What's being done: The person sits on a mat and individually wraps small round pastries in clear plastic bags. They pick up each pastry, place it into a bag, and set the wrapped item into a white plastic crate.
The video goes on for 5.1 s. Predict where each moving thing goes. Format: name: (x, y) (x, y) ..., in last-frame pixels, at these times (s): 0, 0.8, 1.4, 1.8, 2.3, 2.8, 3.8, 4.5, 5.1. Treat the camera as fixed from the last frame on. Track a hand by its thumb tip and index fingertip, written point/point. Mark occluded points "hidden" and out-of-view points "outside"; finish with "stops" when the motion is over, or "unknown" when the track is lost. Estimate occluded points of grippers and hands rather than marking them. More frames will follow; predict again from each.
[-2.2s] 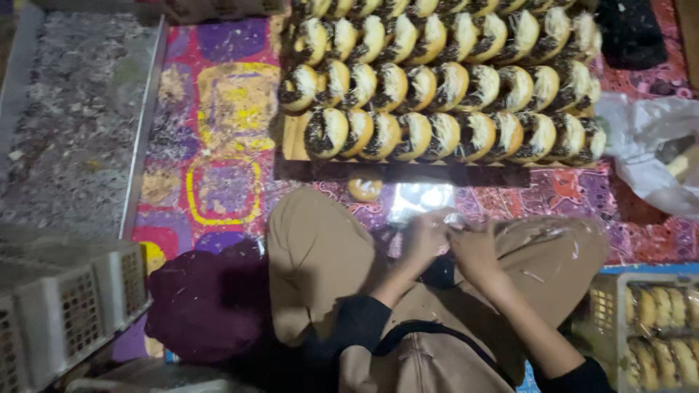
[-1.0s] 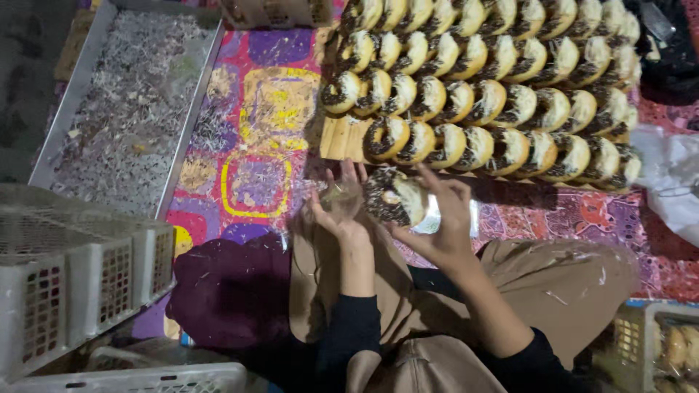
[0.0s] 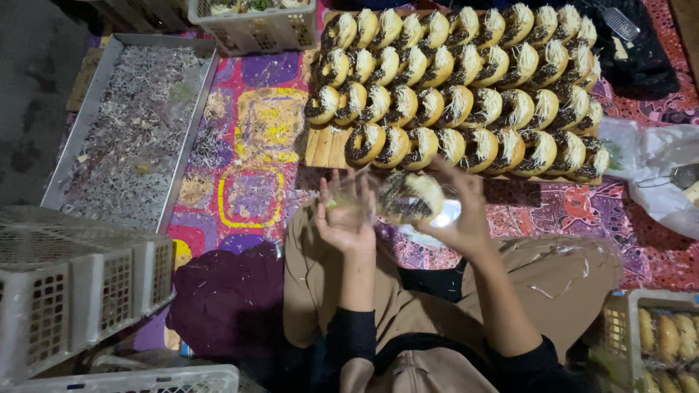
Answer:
chocolate and cheese donut: (411, 198) (440, 137) (440, 137) (440, 137) (442, 140) (404, 144) (396, 204) (373, 193) (432, 273)
clear plastic bag with green logo: (347, 203) (369, 209) (387, 225) (454, 200) (325, 199) (345, 196) (353, 198) (362, 188) (434, 273)
left hand: (319, 205)/(322, 180) (341, 208)/(352, 182) (381, 224)/(393, 220) (406, 242)/(376, 199) (295, 191)/(310, 173) (316, 190)/(338, 176) (313, 202)/(349, 178) (361, 200)/(361, 152) (422, 254)/(414, 236)
right hand: (409, 222)/(438, 159) (391, 230)/(392, 221) (407, 249)/(398, 237) (425, 210)/(422, 177) (431, 160)/(466, 110) (418, 144)/(425, 126) (389, 235)/(431, 191) (385, 231)/(426, 158) (469, 231)/(467, 205)

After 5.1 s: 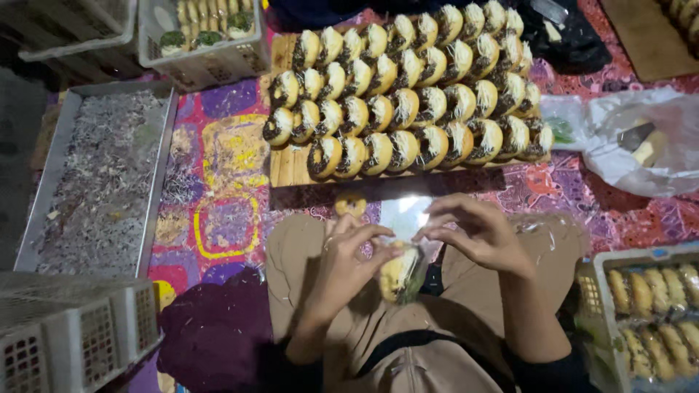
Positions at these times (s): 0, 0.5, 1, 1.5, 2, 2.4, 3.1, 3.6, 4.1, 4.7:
chocolate and cheese donut: (400, 273) (433, 229) (372, 255) (330, 251) (349, 199) stops
chocolate and cheese donut: (324, 157) (324, 157) (324, 157) (324, 157) (324, 157) (324, 157) (324, 157) (324, 157) (324, 157) (355, 210)
clear plastic bag with green logo: (402, 273) (442, 229) (373, 256) (330, 250) (349, 199) stops
clear plastic bag with green logo: hidden hidden hidden hidden hidden hidden (394, 223) (467, 199) (294, 227) (345, 206)
left hand: (394, 256)/(385, 239) (402, 260)/(397, 253) (343, 220)/(340, 224) (308, 276)/(302, 279) (344, 214)/(334, 205) (415, 229)/(419, 225) (355, 223)/(358, 223) (458, 246)/(459, 237) (271, 225)/(281, 216) (317, 211)/(326, 177)
right hand: (432, 228)/(426, 203) (424, 273)/(414, 258) (426, 240)/(414, 196) (369, 247)/(368, 253) (412, 214)/(414, 210) (423, 239)/(415, 229) (414, 211)/(414, 210) (446, 214)/(452, 195) (333, 177)/(329, 126) (363, 245)/(382, 181)

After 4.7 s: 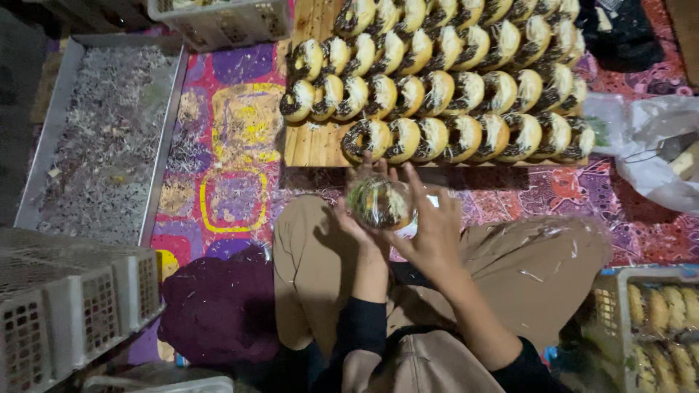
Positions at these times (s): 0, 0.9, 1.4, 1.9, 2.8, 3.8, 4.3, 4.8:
chocolate and cheese donut: (383, 204) (453, 281) (420, 245) (345, 238) (370, 184) stops
clear plastic bag with green logo: (372, 199) (456, 281) (424, 245) (346, 238) (370, 184) stops
clear plastic bag with green logo: hidden hidden hidden hidden hidden (391, 261) (409, 239) (310, 207)
left hand: (339, 200)/(350, 165) (429, 237)/(426, 231) (391, 277)/(403, 260) (323, 275)/(321, 265) (276, 198)/(277, 203) (373, 249)/(389, 244) (415, 249)/(423, 234) (289, 191)/(295, 187)
right hand: (386, 240)/(413, 174) (478, 236)/(473, 197) (486, 234)/(477, 215) (373, 247)/(375, 254) (381, 222)/(389, 214) (405, 278)/(393, 270) (416, 276)/(397, 255) (358, 213)/(362, 165)

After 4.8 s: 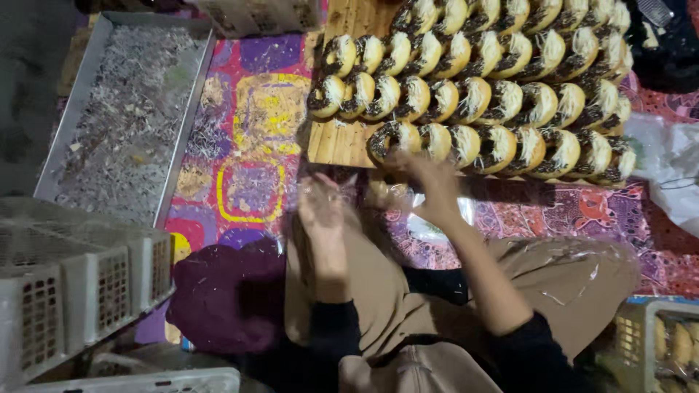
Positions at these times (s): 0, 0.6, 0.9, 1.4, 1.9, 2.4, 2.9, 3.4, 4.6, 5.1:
chocolate and cheese donut: (390, 190) (390, 190) (390, 190) (390, 190) (390, 190) (390, 190) (390, 190) hidden (448, 229) outside
chocolate and cheese donut: (387, 191) (387, 191) (387, 191) (387, 191) (387, 191) (387, 191) (387, 191) (387, 191) (445, 240) outside
chocolate and cheese donut: (393, 145) (393, 201) (386, 197) (386, 195) (464, 247) (404, 262) (334, 245) (352, 240) (436, 256) outside
wrapped donut: hidden hidden hidden hidden hidden hidden hidden hidden (446, 218) outside
clear plastic bag with green logo: (390, 190) (390, 190) (390, 190) (390, 190) (390, 190) (390, 190) (390, 190) hidden (448, 229) outside
clear plastic bag with green logo: (387, 191) (387, 191) (387, 191) (387, 191) (387, 191) (387, 191) (387, 191) (387, 191) (445, 240) outside
clear plastic bag with green logo: (324, 200) (352, 193) (367, 190) (380, 194) (464, 247) (403, 262) (334, 245) (352, 240) (436, 256) outside
left hand: (305, 182)/(312, 178) (313, 175)/(329, 157) (355, 190)/(345, 151) (382, 205)/(391, 176) (440, 247)/(431, 239) (388, 268)/(394, 265) (313, 228)/(315, 228) (322, 217)/(321, 218) (445, 231)/(435, 201) (550, 322)/(543, 283)
right hand: (375, 211)/(384, 162) (389, 230)/(425, 167) (386, 235)/(440, 158) (420, 219)/(452, 162) (493, 231)/(487, 197) (508, 225)/(511, 202) (374, 232)/(382, 212) (372, 211)/(372, 223) (437, 253)/(445, 224) outside

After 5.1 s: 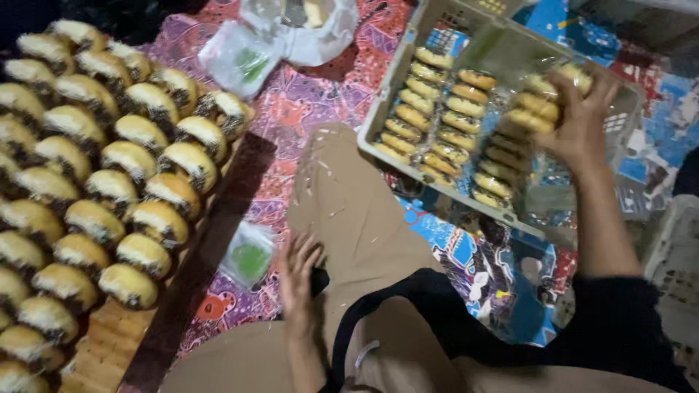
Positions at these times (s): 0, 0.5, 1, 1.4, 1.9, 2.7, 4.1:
chocolate and cheese donut: (537, 106) (566, 198) (532, 201) (521, 204) (521, 204) hidden hidden
chocolate and cheese donut: (530, 122) (563, 211) (530, 212) (519, 216) (519, 216) hidden hidden
clear plastic bag with green logo: (537, 106) (566, 198) (532, 201) (521, 204) (521, 204) hidden hidden
clear plastic bag with green logo: (530, 122) (563, 211) (530, 212) (519, 216) (519, 216) hidden hidden
clear plastic bag with green logo: (248, 257) (248, 257) (248, 257) (248, 257) (248, 257) (248, 257) (206, 290)
left hand: (303, 272)/(290, 235) (212, 313)/(214, 294) (208, 321)/(217, 293) (210, 321)/(215, 297) (202, 327)/(218, 299) outside/(199, 366) (136, 341)/(139, 320)
right hand: (531, 136)/(555, 88) (567, 218)/(560, 181) (532, 228)/(530, 185) (525, 227)/(517, 185) (548, 120)/(548, 119) (505, 120)/(522, 102) (206, 343)/(152, 341)

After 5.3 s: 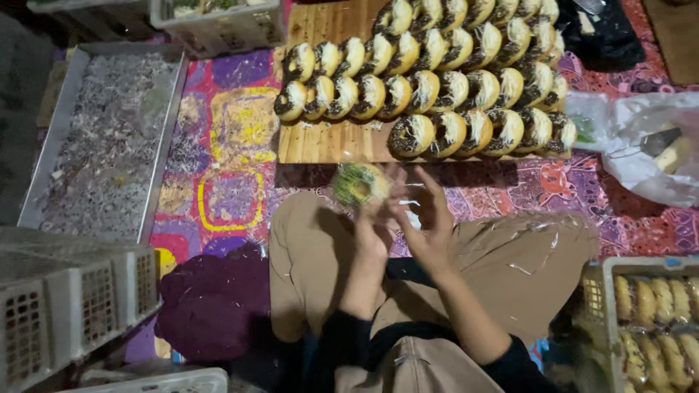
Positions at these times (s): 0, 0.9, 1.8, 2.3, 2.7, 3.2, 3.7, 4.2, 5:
chocolate and cheese donut: (363, 186) (382, 251) (366, 186) stops
chocolate and cheese donut: (412, 135) (412, 135) (412, 135) (412, 135) (409, 135) (379, 192) (348, 169) (361, 200) (388, 264)
clear plastic bag with green logo: (358, 186) (379, 253) (366, 186) stops
clear plastic bag with green logo: hidden (425, 197) (395, 200) (456, 167) (320, 176) (356, 175) (362, 152) (410, 200) (475, 213)
left hand: (375, 198)/(375, 172) (373, 233)/(371, 234) (342, 191)/(339, 188) (455, 226)/(440, 197) (294, 169)/(305, 164) (326, 186)/(341, 161) (365, 185)/(351, 134) (370, 205)/(393, 194) (402, 256)/(403, 249)
right hand: (392, 198)/(419, 154) (488, 211)/(480, 189) (414, 195)/(420, 192) (438, 205)/(443, 172) (414, 155)/(430, 105) (371, 217)/(395, 184) (371, 202)/(386, 166) (399, 228)/(393, 222) (421, 253)/(418, 235)

